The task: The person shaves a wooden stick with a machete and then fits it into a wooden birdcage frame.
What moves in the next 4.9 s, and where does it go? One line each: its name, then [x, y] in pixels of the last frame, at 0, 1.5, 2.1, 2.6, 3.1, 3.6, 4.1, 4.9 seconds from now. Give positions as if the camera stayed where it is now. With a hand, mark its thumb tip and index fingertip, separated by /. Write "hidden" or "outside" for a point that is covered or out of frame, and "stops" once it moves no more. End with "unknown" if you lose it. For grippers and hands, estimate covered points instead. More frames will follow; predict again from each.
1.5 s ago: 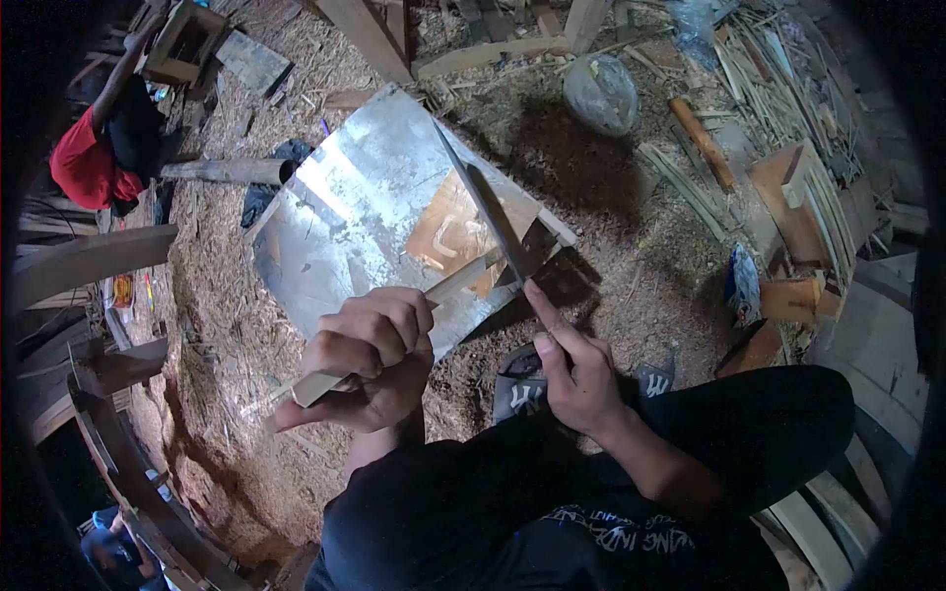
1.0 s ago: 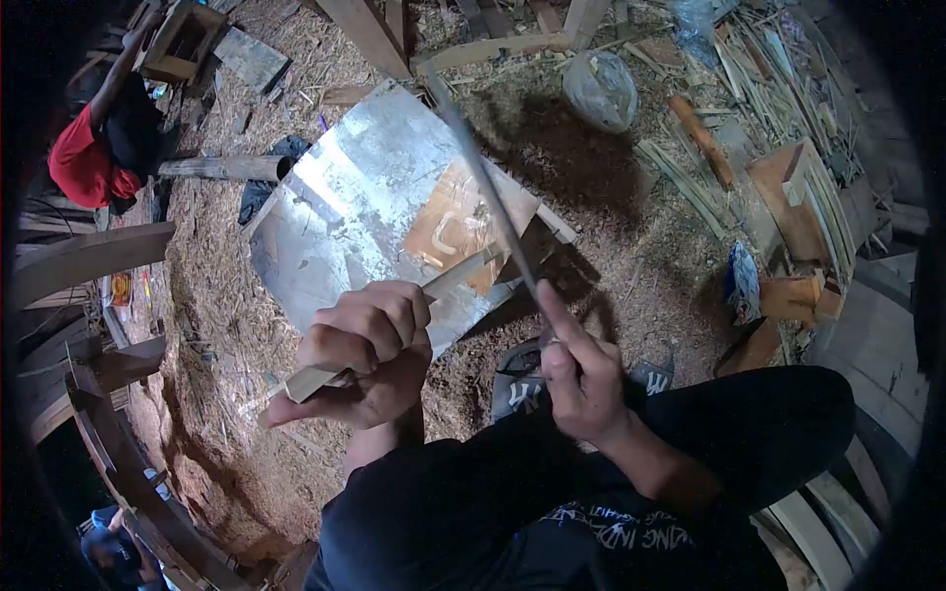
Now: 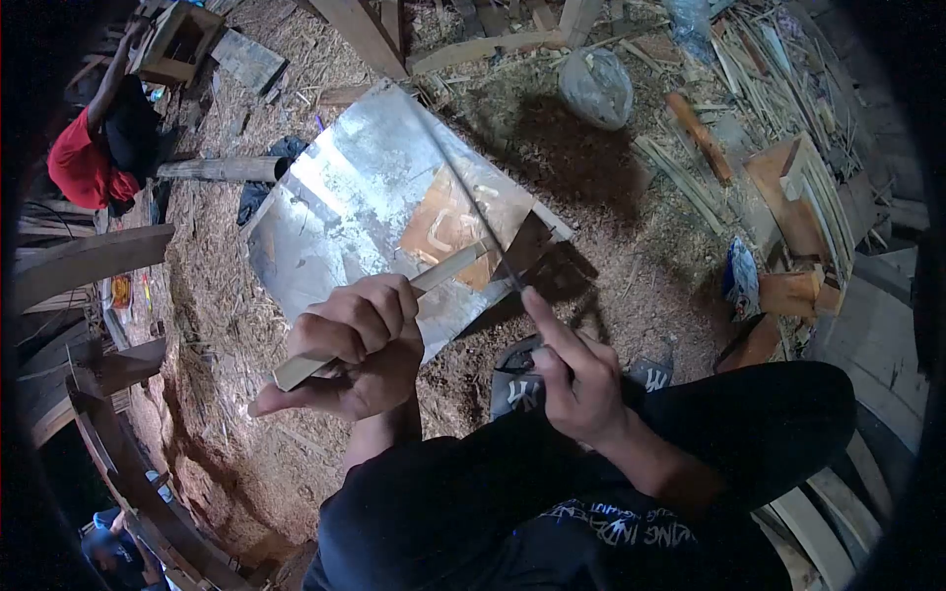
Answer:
machete: [489, 233] [486, 237] [501, 235] [492, 234] [473, 249] [473, 259] [451, 270] [484, 247]
left hand: [251, 416]/[352, 353] [250, 414]/[354, 347] [231, 381]/[332, 354] [244, 402]/[341, 369] [252, 404]/[355, 372] [249, 398]/[351, 371] [240, 367]/[329, 358] [242, 355]/[331, 352]
right hand: [538, 340]/[525, 286] [550, 339]/[536, 297] [551, 329]/[541, 280] [549, 335]/[538, 280] [541, 342]/[531, 288] [541, 359]/[526, 313] [520, 363]/[504, 316] [529, 349]/[520, 300]

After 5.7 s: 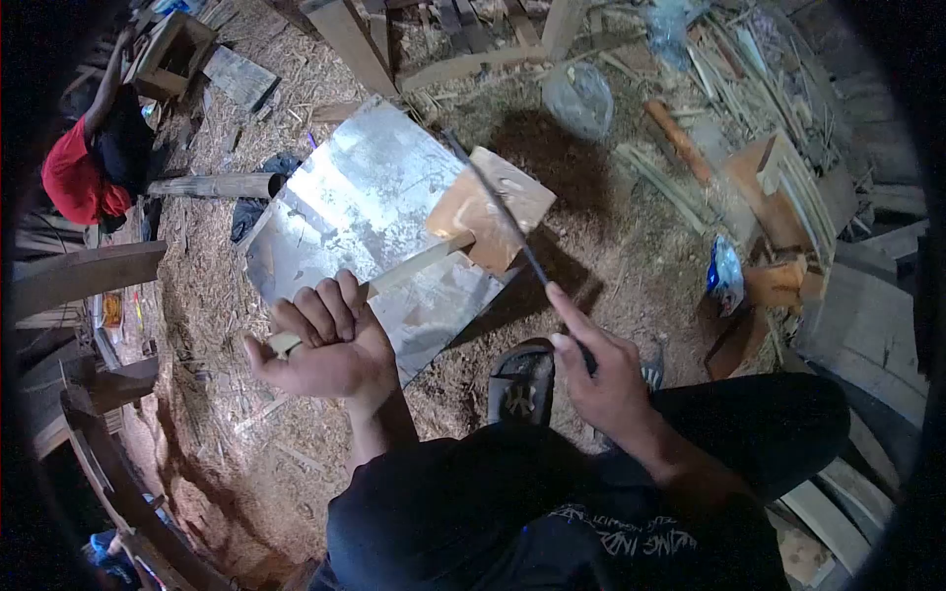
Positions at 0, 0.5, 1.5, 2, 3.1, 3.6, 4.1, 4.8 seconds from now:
machete: [520, 239] [625, 174] hidden hidden [602, 207] stops
thin pale wooden stick: [380, 284] [383, 267] [417, 221] [448, 192] [565, 141] [507, 166] [522, 175] [394, 204]
square wooden block: [491, 208] [491, 208] [491, 208] [491, 208] [491, 208] [491, 208] [491, 210] [396, 260]
left hand: [236, 339]/[308, 344] [256, 295]/[300, 317] [287, 251]/[323, 271] [321, 212]/[352, 199] [368, 208]/[379, 193] [354, 207]/[372, 195] [487, 281]/[422, 180] [397, 323]/[313, 257]
right hand: [563, 336]/[555, 283] [667, 220]/[668, 206] [526, 191]/[509, 176] [556, 165]/[554, 178] [533, 40]/[525, 41] [449, 90]/[450, 89] [459, 96]/[458, 99] [314, 137]/[317, 134]

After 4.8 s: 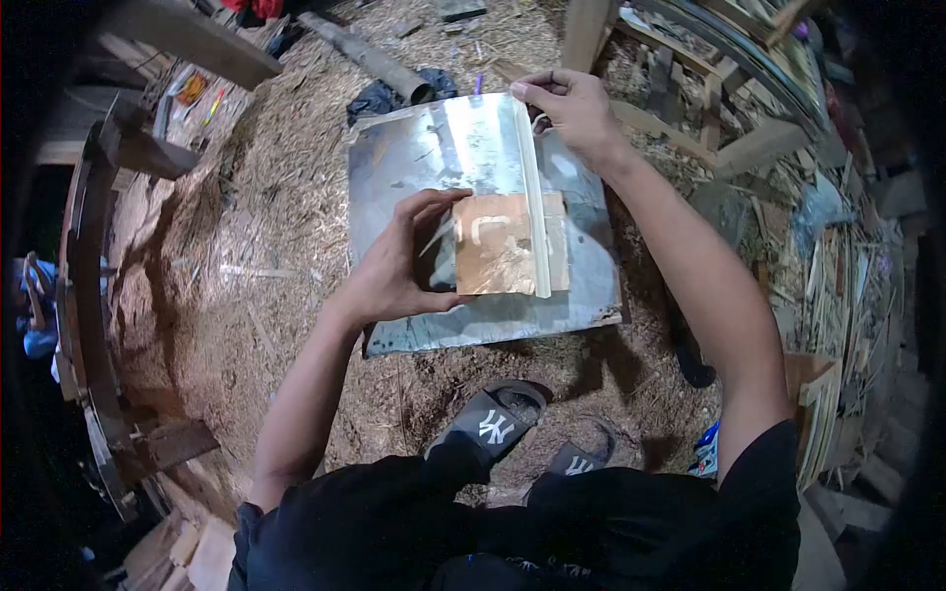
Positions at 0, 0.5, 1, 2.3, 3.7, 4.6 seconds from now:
machete: [681, 332] [681, 332] hidden hidden [683, 313] [567, 208]
thin pale wooden stick: [535, 195] [516, 207] [516, 209] [448, 226] [524, 262] [547, 256]
square wooden block: [510, 244] [508, 244] [509, 245] [525, 246] [538, 246] [538, 246]
left hand: [467, 297]/[443, 184] [464, 308]/[461, 193] [440, 236]/[433, 176] [318, 176]/[337, 144] [274, 291]/[418, 311] [335, 360]/[481, 332]
right hand: [516, 85]/[516, 84] [513, 103]/[515, 86] [559, 278]/[573, 256] [572, 229]/[573, 240] [683, 322]/[675, 341] [610, 282]/[615, 306]

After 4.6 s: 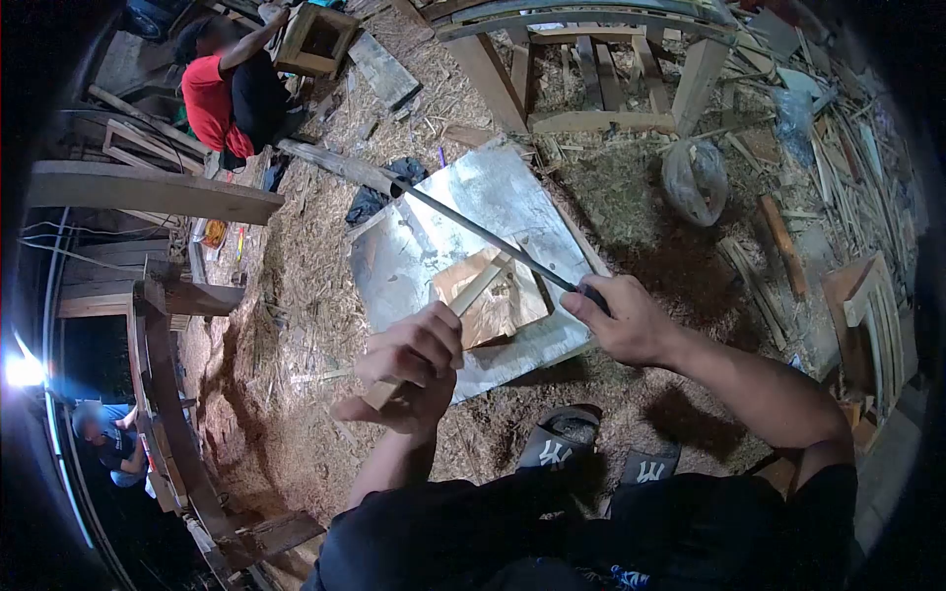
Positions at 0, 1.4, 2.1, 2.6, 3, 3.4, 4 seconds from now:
machete: [510, 250] [504, 254] [509, 260] [495, 237] [500, 245] [502, 252] [529, 270]
left hand: [320, 415]/[425, 380] [336, 429]/[420, 377] [328, 419]/[416, 372] [332, 424]/[420, 376] [335, 425]/[420, 376] [340, 429]/[426, 376] [332, 423]/[422, 378]
right hand: [561, 299]/[590, 315] [568, 304]/[588, 304] [572, 302]/[601, 300] [576, 299]/[591, 298] [581, 301]/[596, 303] [583, 304]/[601, 306] [592, 302]/[605, 313]

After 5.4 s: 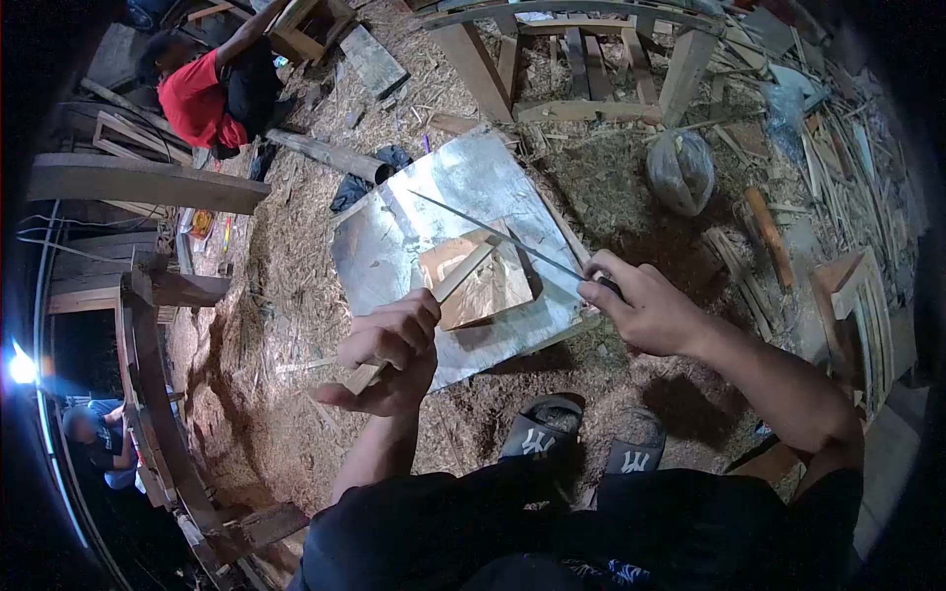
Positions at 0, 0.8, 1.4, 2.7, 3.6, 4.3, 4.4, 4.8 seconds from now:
machete: [525, 248] [496, 247] [466, 202] [475, 208] [512, 243] [505, 250] [504, 246] [497, 250]
left hand: [302, 408]/[394, 361] [377, 386]/[399, 374] [377, 372]/[404, 367] [368, 348]/[395, 372] [362, 335]/[393, 370] [353, 350]/[394, 369] [358, 351]/[394, 372] [360, 343]/[393, 372]
right hand: [585, 281]/[587, 273] [566, 297]/[540, 259] [551, 285]/[517, 230] [565, 293]/[537, 237] [576, 296]/[551, 258] [576, 301]/[548, 267] [579, 295]/[547, 256] [570, 303]/[538, 262]

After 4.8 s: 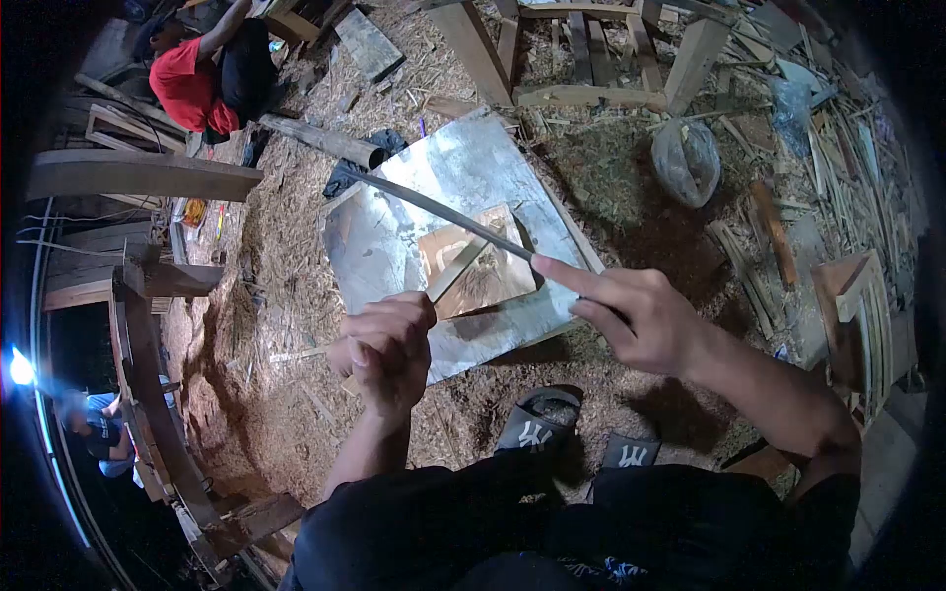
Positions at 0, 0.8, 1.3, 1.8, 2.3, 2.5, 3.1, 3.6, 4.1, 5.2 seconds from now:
machete: [497, 241] [515, 242] [498, 229] [470, 203] [475, 159] [487, 227] [498, 187] [499, 166] [493, 248] [518, 238]
thin pale wooden stick: [432, 297] [434, 305] [432, 303] [430, 285] [427, 266] [438, 269] [441, 274] stops
left hand: [348, 347]/[385, 373] [377, 377]/[398, 374] [368, 370]/[395, 375] [350, 338]/[390, 358] [353, 266]/[378, 325] [372, 277]/[388, 327] [375, 280]/[394, 330] [378, 285]/[393, 330] [380, 284]/[395, 333] [374, 292]/[385, 336]
right hand: [573, 299]/[540, 255] [590, 291]/[561, 253] [570, 292]/[544, 256] [553, 273]/[517, 219] [554, 277]/[520, 222] [556, 289]/[536, 245] [570, 273]/[538, 206] [586, 288]/[557, 209] [562, 309]/[534, 261] [571, 306]/[541, 265]

